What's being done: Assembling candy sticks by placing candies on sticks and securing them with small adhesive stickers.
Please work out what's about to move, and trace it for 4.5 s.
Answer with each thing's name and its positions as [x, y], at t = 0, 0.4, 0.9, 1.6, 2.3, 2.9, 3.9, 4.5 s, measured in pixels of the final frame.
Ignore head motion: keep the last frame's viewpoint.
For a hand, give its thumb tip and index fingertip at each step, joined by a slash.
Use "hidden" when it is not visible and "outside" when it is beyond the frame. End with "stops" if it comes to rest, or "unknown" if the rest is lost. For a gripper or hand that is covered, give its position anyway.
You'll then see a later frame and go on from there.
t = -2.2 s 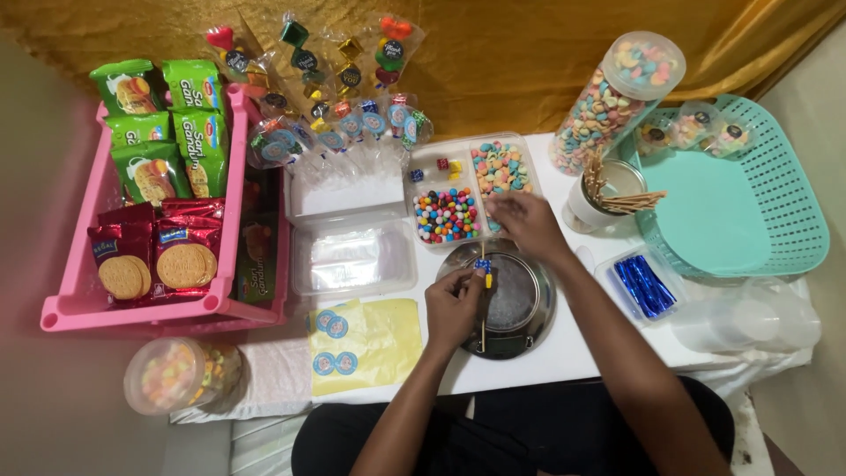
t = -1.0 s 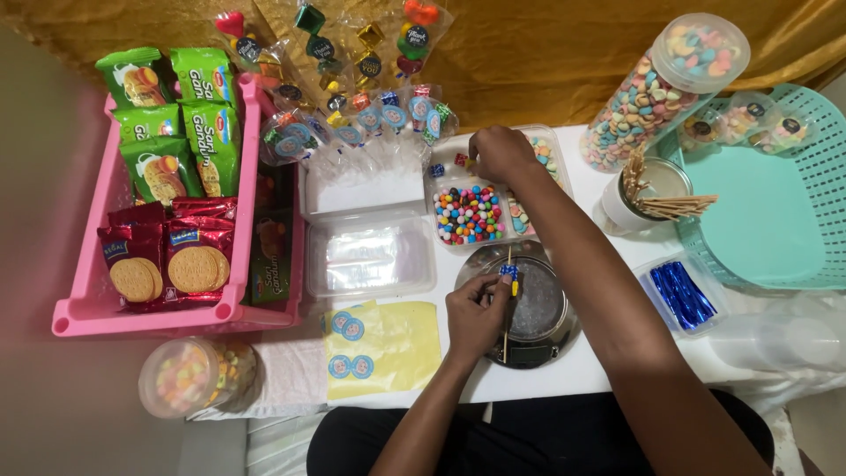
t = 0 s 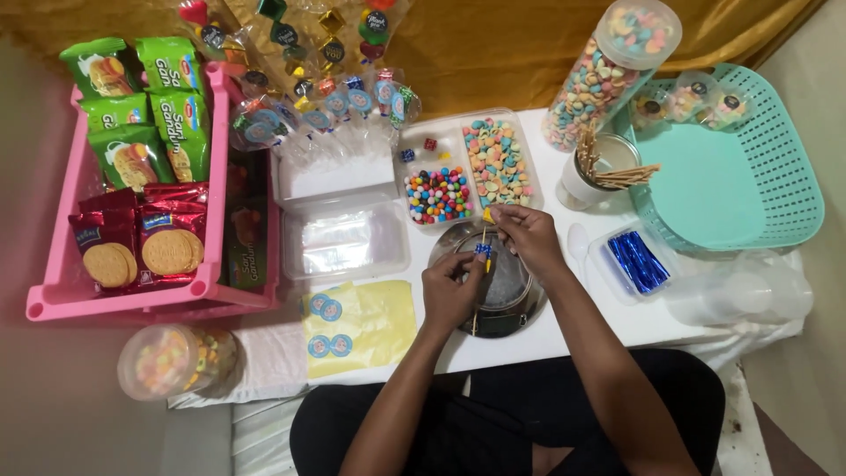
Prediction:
yellow wrapped square candy: [486, 214] [483, 221] [479, 228] [482, 232] [481, 232] [481, 230] [485, 232] [489, 246]
left hand: [484, 257]/[479, 257] [483, 258]/[478, 257] [481, 257]/[477, 255] [483, 256]/[474, 247] [480, 255]/[474, 246] [488, 261]/[475, 244] [488, 266]/[481, 261] [491, 277]/[476, 263]
right hand: [496, 213]/[491, 210] [487, 223]/[486, 214] [482, 230]/[481, 219] [481, 239]/[482, 222] [480, 244]/[482, 223] [482, 243]/[483, 220] [486, 242]/[486, 221] [493, 257]/[491, 237]

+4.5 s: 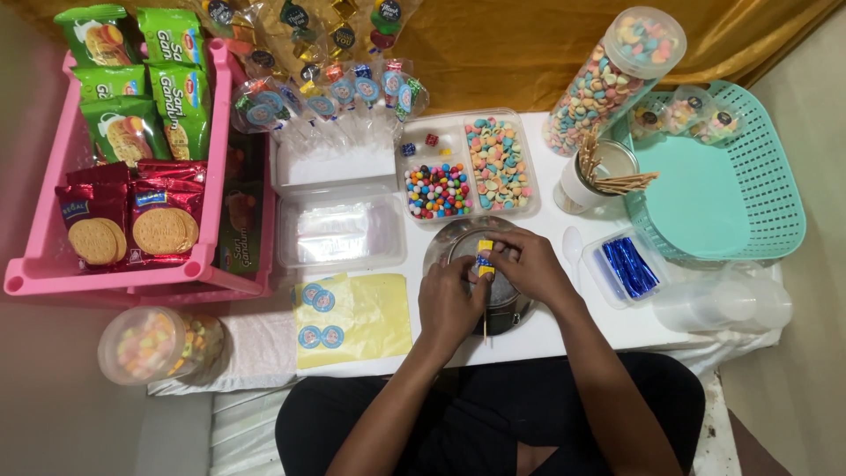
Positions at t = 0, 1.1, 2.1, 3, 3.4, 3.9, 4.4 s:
small clear plastic bag: hidden hidden [342, 240] [446, 226] [461, 246] [460, 252] [473, 257]
left hand: [486, 277]/[472, 262] [480, 277]/[473, 265] [342, 235]/[314, 236] [447, 237]/[449, 238] [457, 254]/[478, 257] [463, 262]/[456, 262] [442, 247]/[440, 272]
right hand: [488, 257]/[488, 237] [502, 277]/[504, 269] [519, 272]/[520, 272] [563, 249]/[555, 255] [465, 260]/[466, 245] [471, 261]/[474, 242] [512, 236]/[517, 252]

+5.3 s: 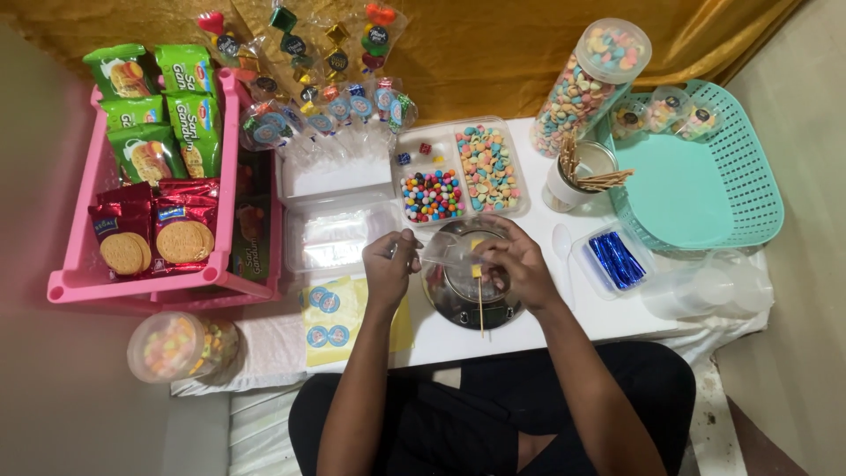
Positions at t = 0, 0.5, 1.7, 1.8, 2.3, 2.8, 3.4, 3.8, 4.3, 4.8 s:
wooden skewer with blue and yellow candies: [477, 272] [477, 272] [477, 272] [477, 272] [477, 272] [477, 272] [477, 272] [480, 273] [484, 279] [496, 284]
yellow wrapped square candy: [476, 245] [476, 245] [476, 245] [476, 245] [476, 245] [476, 245] [476, 245] [479, 247] [479, 255] [481, 263]
small clear plastic bag: [449, 251] [452, 253] [466, 246] [469, 246] [465, 245] [463, 239] [444, 242] [445, 243] [441, 240] [452, 241]
left hand: [408, 229]/[419, 249] [421, 232]/[427, 257] [440, 240]/[440, 227] [444, 243]/[440, 222] [425, 227]/[427, 230] [450, 237]/[455, 245] [448, 231]/[450, 227] [440, 232]/[439, 236] [438, 229]/[437, 233] [456, 234]/[450, 233]
right hand: [491, 253]/[486, 219] [474, 255]/[486, 244] [498, 258]/[495, 243] [504, 254]/[499, 243] [484, 274]/[497, 235] [458, 262]/[478, 232] [455, 274]/[466, 262] [480, 304]/[496, 309] [493, 320]/[495, 319] [500, 286]/[517, 291]

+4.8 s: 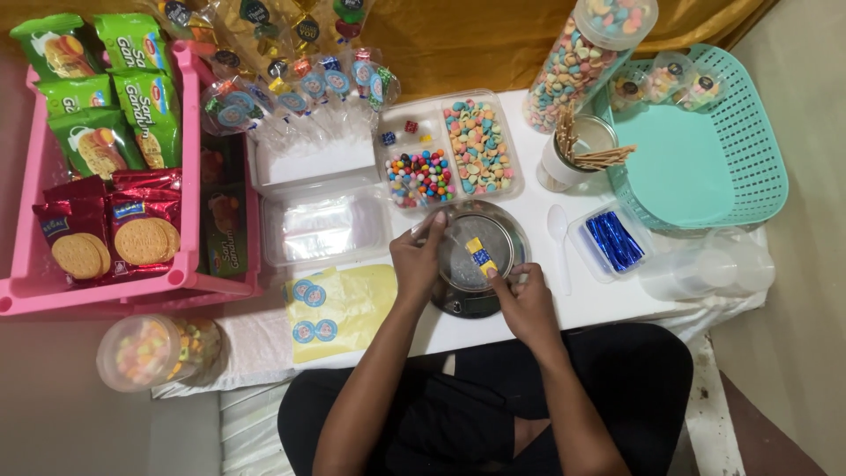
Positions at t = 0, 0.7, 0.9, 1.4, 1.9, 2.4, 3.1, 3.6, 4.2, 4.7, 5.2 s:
yellow wrapped square candy: [473, 246] [477, 256] [474, 257] [472, 256] [470, 260] [473, 261] [478, 259] [481, 263] [480, 261] [474, 253] [478, 249]
small clear plastic bag: [442, 225] [445, 227] [447, 229] [445, 229] [451, 230] [454, 232] [459, 231] [461, 231] [446, 221] [450, 219] [453, 217]
left hand: [445, 217]/[439, 216] [450, 221]/[447, 213] [458, 227]/[451, 220] [460, 236]/[458, 231] [456, 237]/[458, 236] [462, 244]/[465, 242] [465, 240]/[470, 239] [470, 244]/[474, 242] [443, 212]/[448, 220] [444, 209]/[453, 220] [445, 206]/[454, 227]
right hand: [493, 270]/[511, 274] [499, 281]/[506, 290] [498, 282]/[502, 290] [493, 274]/[505, 279] [492, 274]/[499, 272] [491, 276]/[493, 273] [493, 275]/[496, 271] [490, 270]/[492, 264] [490, 270]/[491, 263] [483, 263]/[482, 255] [486, 260]/[486, 251]

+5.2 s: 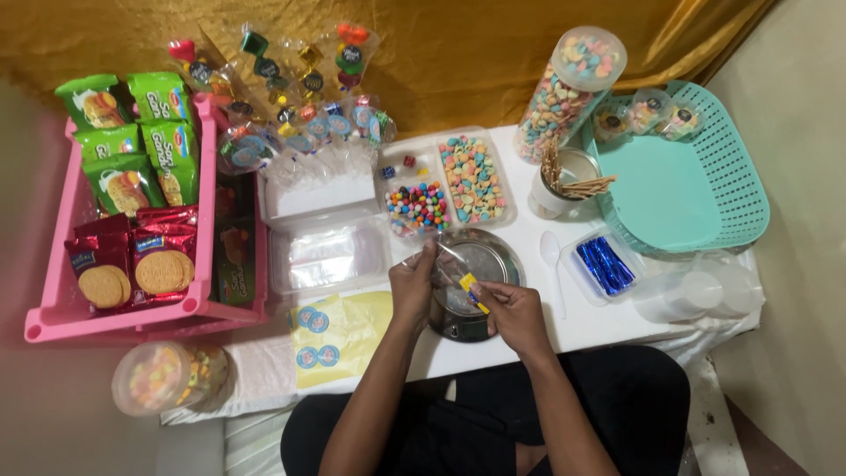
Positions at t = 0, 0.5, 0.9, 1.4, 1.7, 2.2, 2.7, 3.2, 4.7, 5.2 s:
wooden skewer with blue and yellow candies: [480, 304] [483, 301] [485, 295] [485, 293] [479, 296] [478, 287] [468, 274] [471, 276] [462, 279] [462, 278]
yellow wrapped square candy: [468, 282] [472, 278] [474, 272] [472, 272] [468, 272] [463, 262] [452, 253] [459, 250] [449, 253] [451, 252]
small clear plastic bag: [443, 253] [452, 255] [453, 253] [452, 254] [455, 257] [459, 260] [455, 258] [463, 261] [459, 273] [459, 271]
left hand: [435, 242]/[445, 262] [470, 266]/[468, 266] [473, 275]/[465, 266] [475, 278]/[467, 272] [475, 280]/[469, 273] [474, 283]/[471, 281] [472, 282]/[470, 276] [479, 289]/[482, 291] [455, 260]/[462, 263] [456, 264]/[462, 261]
right hand: [476, 292]/[476, 284] [479, 284]/[494, 280] [483, 286]/[494, 284] [483, 291]/[496, 279] [482, 292]/[492, 285] [482, 298]/[493, 286] [492, 298]/[493, 291] [506, 310]/[497, 288] [465, 289]/[466, 300] [466, 287]/[466, 300]

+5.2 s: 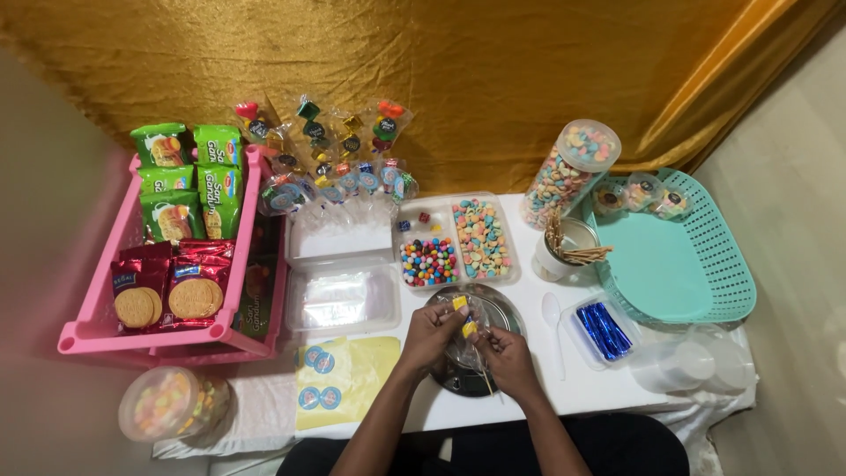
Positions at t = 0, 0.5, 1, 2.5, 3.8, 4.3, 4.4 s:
wooden skewer with blue and yellow candies: [469, 328] [472, 325] [471, 321] [472, 320] [471, 307] [462, 305] [463, 305]
yellow wrapped square candy: [460, 303] [464, 299] [466, 297] [471, 296] [475, 284] [464, 279] [466, 279]
small clear plastic bag: [467, 321] [469, 317] [471, 317] [472, 314] [473, 297] [464, 293] [465, 293]
left hand: [464, 314]/[470, 312] [467, 316]/[474, 320] [476, 332]/[477, 317] [468, 336]/[466, 326] [470, 321]/[482, 344] [458, 316]/[466, 332] [459, 315]/[469, 331]
right hand: [472, 338]/[471, 350] [476, 337]/[473, 346] [480, 338]/[473, 337] [474, 318]/[472, 317] [473, 304]/[475, 311] [463, 324]/[460, 321] [468, 321]/[465, 318]

